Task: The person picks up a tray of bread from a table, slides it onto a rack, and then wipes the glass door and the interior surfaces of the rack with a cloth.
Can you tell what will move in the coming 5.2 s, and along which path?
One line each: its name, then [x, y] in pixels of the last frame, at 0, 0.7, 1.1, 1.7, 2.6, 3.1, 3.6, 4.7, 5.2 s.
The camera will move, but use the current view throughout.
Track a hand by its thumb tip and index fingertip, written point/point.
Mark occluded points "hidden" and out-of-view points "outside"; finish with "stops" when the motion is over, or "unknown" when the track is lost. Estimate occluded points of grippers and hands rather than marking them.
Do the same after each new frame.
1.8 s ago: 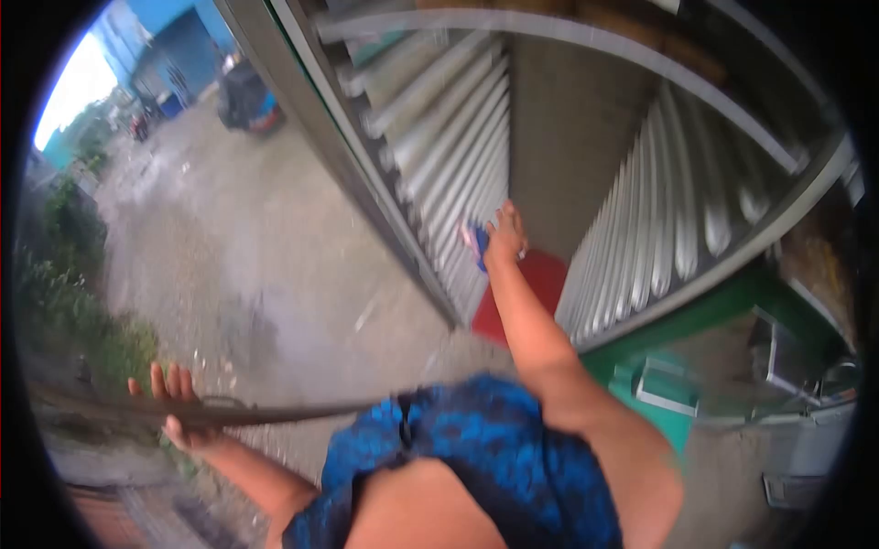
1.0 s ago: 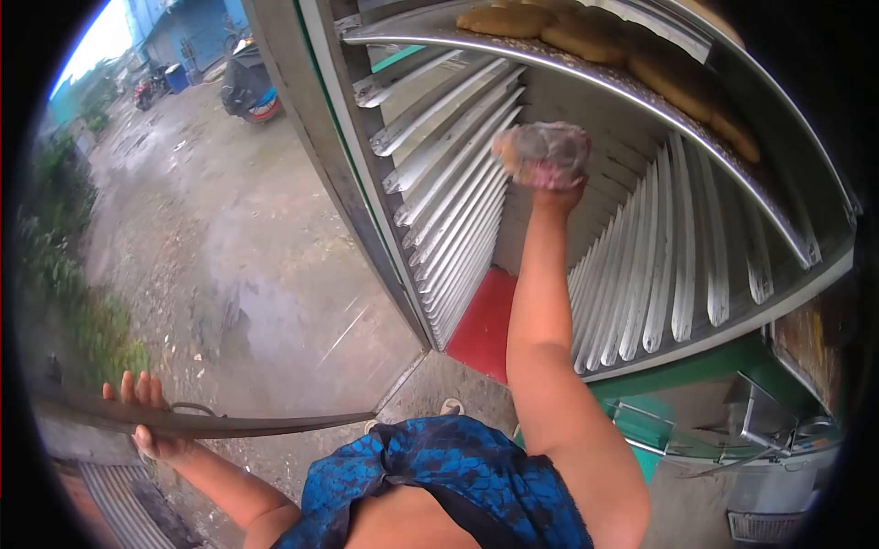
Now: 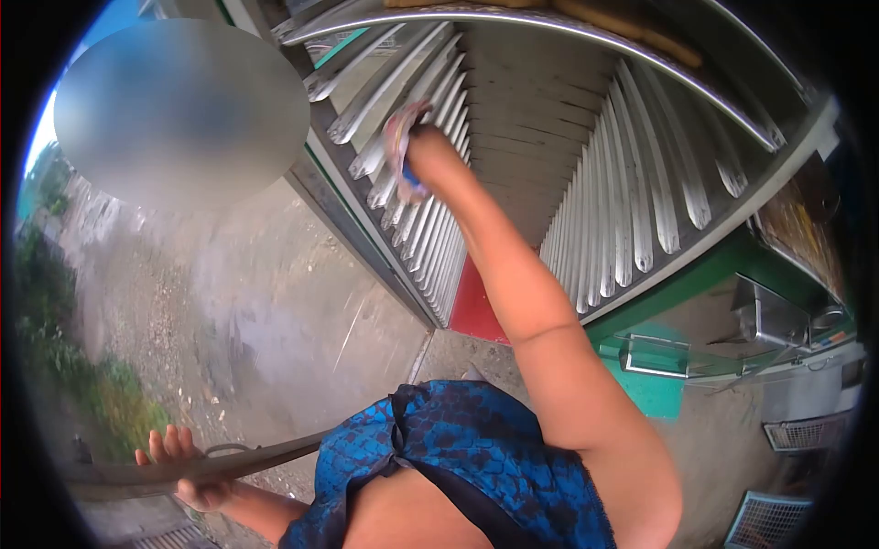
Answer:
blue and pink patterned cloth: [402, 151] [446, 84] [407, 201] [461, 115] [455, 111] [411, 218] [436, 83] [419, 79] [417, 87]
right hand: [390, 140]/[393, 144] [450, 54]/[440, 68] [404, 180]/[394, 185] [430, 121]/[440, 98] [439, 115]/[434, 103] [402, 218]/[401, 199] [424, 79]/[434, 63] [412, 84]/[414, 77] [398, 94]/[402, 87]

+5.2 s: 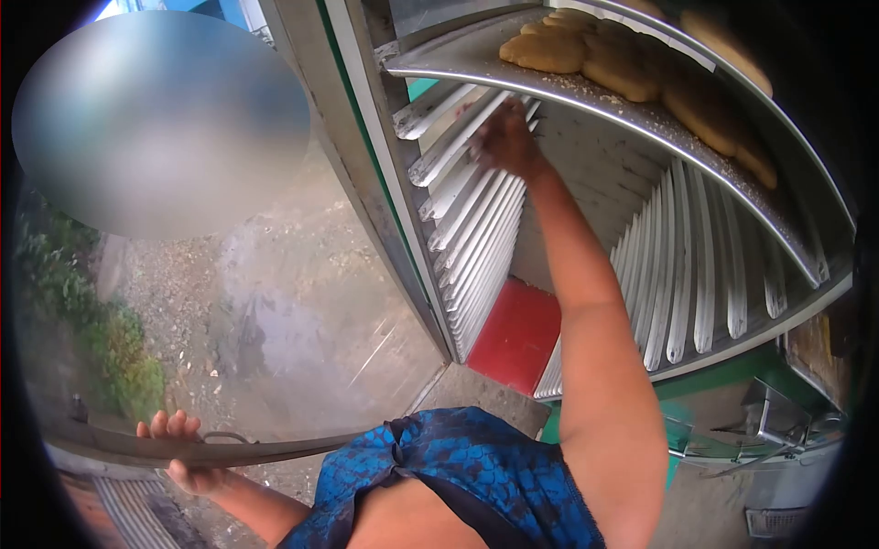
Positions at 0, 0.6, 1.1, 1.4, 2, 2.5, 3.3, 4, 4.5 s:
blue and pink patterned cloth: [494, 132] [495, 129] [483, 145] [498, 267] [523, 505] [604, 270] [639, 294] [676, 323] hidden
right hand: [475, 135]/[479, 129] [495, 135]/[488, 135] [482, 156]/[492, 135] [516, 281]/[511, 263] [579, 491]/[548, 473] [610, 487]/[609, 471] [613, 471]/[611, 461] [624, 486]/[622, 476] [632, 508]/[626, 498]

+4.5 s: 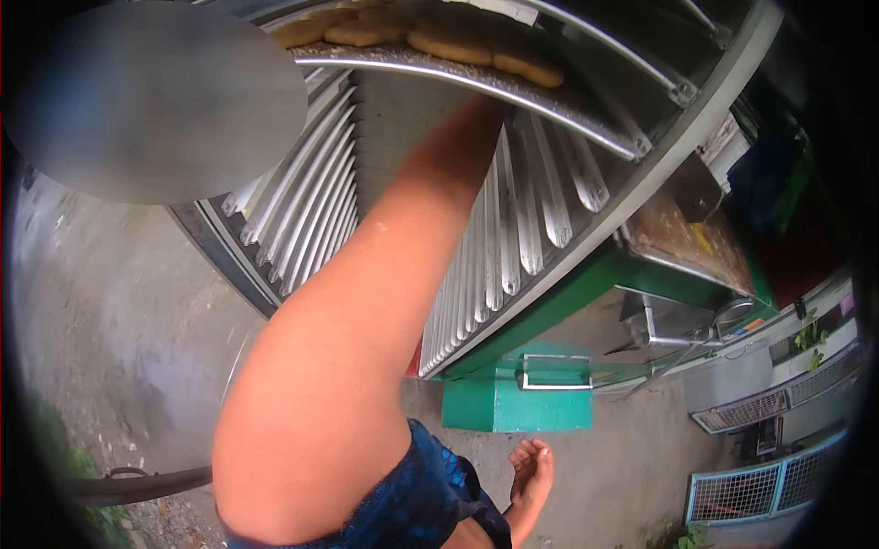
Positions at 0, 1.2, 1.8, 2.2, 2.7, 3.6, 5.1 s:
blue and pink patterned cloth: hidden [474, 121] [491, 113] [495, 117] [507, 248] [494, 123] [485, 154]
left hand: [505, 67]/[514, 74] [480, 95]/[475, 98] [501, 75]/[505, 82] [502, 93]/[501, 112] [521, 217]/[518, 239] [495, 104]/[501, 115] [496, 138]/[496, 149]
right hand: [548, 449]/[539, 443] [546, 454]/[541, 447] [559, 464]/[553, 458] [538, 454]/[532, 449] [521, 432]/[521, 422] [534, 436]/[531, 431] [534, 449]/[538, 444]

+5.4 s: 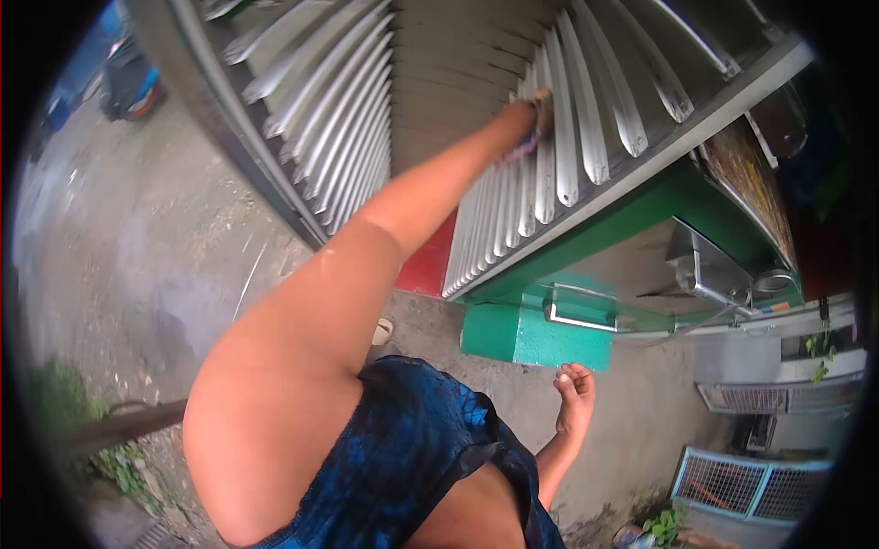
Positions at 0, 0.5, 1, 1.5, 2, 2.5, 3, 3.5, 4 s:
blue and pink patterned cloth: [530, 130] [496, 288] [532, 71] [527, 146] [474, 212] [519, 90] [509, 197] [450, 173] [512, 103]
left hand: [536, 110]/[545, 126] [512, 245]/[525, 260] [531, 52]/[536, 58] [523, 127]/[532, 139] [476, 178]/[492, 194] [521, 60]/[529, 68] [510, 175]/[510, 179] [455, 152]/[468, 159] [511, 90]/[513, 91]
right hand: [563, 378]/[572, 368] [552, 372]/[560, 358] [563, 393]/[565, 389] [558, 371]/[562, 362] [547, 357]/[551, 346] [556, 370]/[557, 366] [544, 353]/[547, 346] [554, 370]/[553, 363] [540, 384]/[540, 380]

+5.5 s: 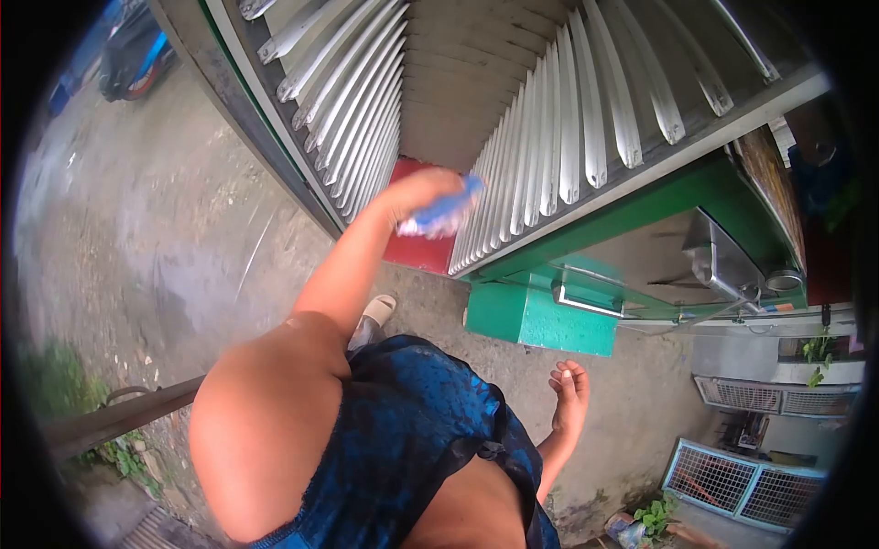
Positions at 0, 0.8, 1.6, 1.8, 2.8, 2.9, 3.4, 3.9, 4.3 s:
blue and pink patterned cloth: [444, 210] [469, 247] [512, 135] [503, 205] [513, 141] [509, 173] [452, 220] [510, 128] [489, 242]
left hand: [462, 187]/[468, 204] [496, 228]/[492, 242] [521, 124]/[523, 137] [509, 188]/[507, 195] [513, 132]/[507, 130] [508, 160]/[501, 164] [449, 197]/[462, 206] [509, 119]/[507, 128] [491, 228]/[484, 233]
right hand: [566, 372]/[567, 364] [559, 365]/[560, 359] [541, 370]/[541, 366] [543, 365]/[546, 358] [511, 353]/[514, 351] [505, 355]/[510, 349] [502, 356]/[506, 350] [502, 343]/[504, 344] [494, 347]/[499, 343]

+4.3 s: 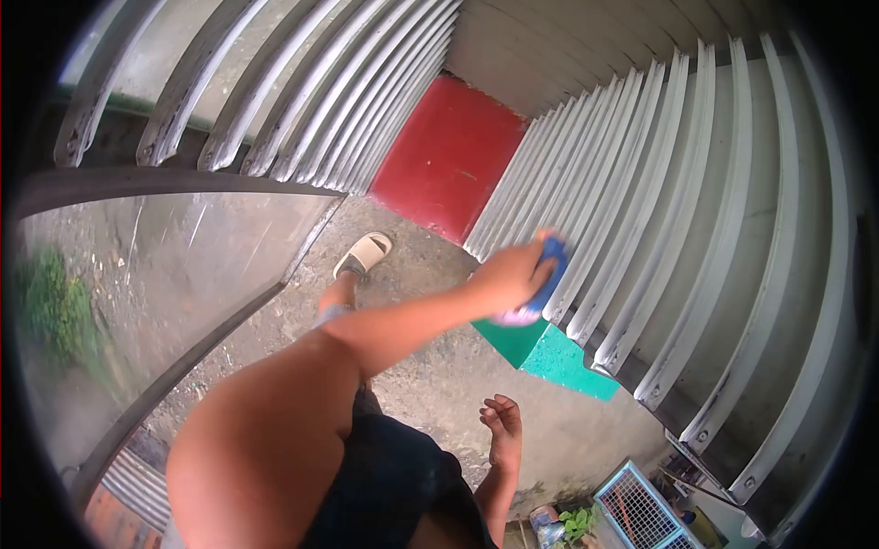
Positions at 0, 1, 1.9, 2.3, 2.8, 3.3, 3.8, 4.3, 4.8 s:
blue and pink patterned cloth: [540, 281] [555, 212] [353, 397] [455, 328] hidden [73, 107] hidden hidden hidden
left hand: [552, 262]/[537, 258] [568, 198]/[556, 196] [325, 421]/[341, 392] [214, 436]/[216, 400] [166, 424]/[160, 385] [177, 431]/[176, 399] [151, 421]/[146, 386] [165, 430]/[163, 398] [168, 417]/[166, 378]
right hand: [488, 411]/[497, 399] [482, 413]/[490, 403] [383, 392]/[346, 364] [568, 300]/[519, 251] unknown

